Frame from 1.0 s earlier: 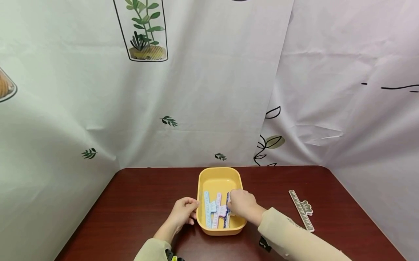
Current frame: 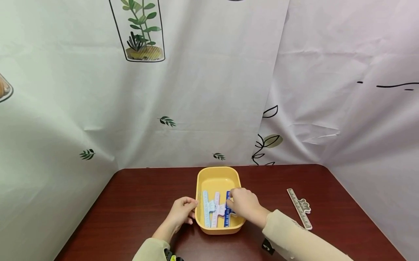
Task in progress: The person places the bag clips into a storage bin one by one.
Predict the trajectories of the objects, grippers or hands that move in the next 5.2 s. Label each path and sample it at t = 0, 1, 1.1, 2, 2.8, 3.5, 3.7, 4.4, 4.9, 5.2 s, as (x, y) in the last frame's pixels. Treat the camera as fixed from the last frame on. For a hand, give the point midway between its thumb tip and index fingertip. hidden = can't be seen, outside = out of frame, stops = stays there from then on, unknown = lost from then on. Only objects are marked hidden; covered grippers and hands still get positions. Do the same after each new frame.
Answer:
right hand: (226, 204) (233, 200) (233, 200) (244, 200) (253, 200) (262, 199) (265, 198) (274, 197) (281, 198) (285, 197)

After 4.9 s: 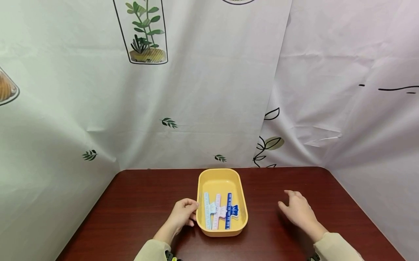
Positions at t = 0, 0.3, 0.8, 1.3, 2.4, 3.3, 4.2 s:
large beige bag clip: (302, 210) (302, 210) (302, 210) (302, 211) (301, 212) (298, 214) (291, 211)
right hand: (282, 200) (287, 200) (296, 199) (300, 205) (302, 207) (300, 208) (296, 206)

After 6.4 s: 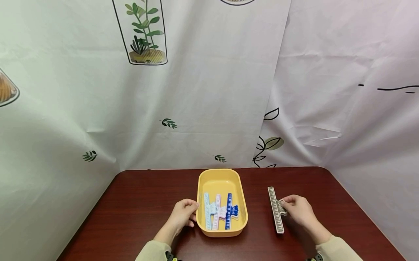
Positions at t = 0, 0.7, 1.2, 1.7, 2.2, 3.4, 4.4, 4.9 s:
large beige bag clip: (277, 210) (270, 208) (264, 205) (257, 204) (251, 204) (241, 205) (239, 203) (237, 207)
right hand: (282, 205) (275, 205) (269, 203) (262, 202) (256, 200) (240, 198) (238, 200) (235, 199)

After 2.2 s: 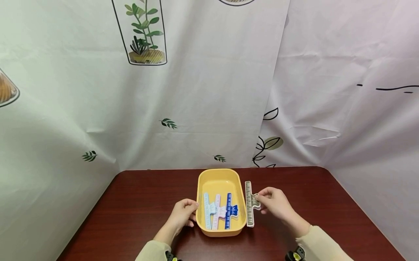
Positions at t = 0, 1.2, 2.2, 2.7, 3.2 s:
large beige bag clip: (251, 204) (240, 204) (239, 203) (237, 206) hidden
right hand: (255, 200) (240, 198) (237, 200) (234, 199) unknown

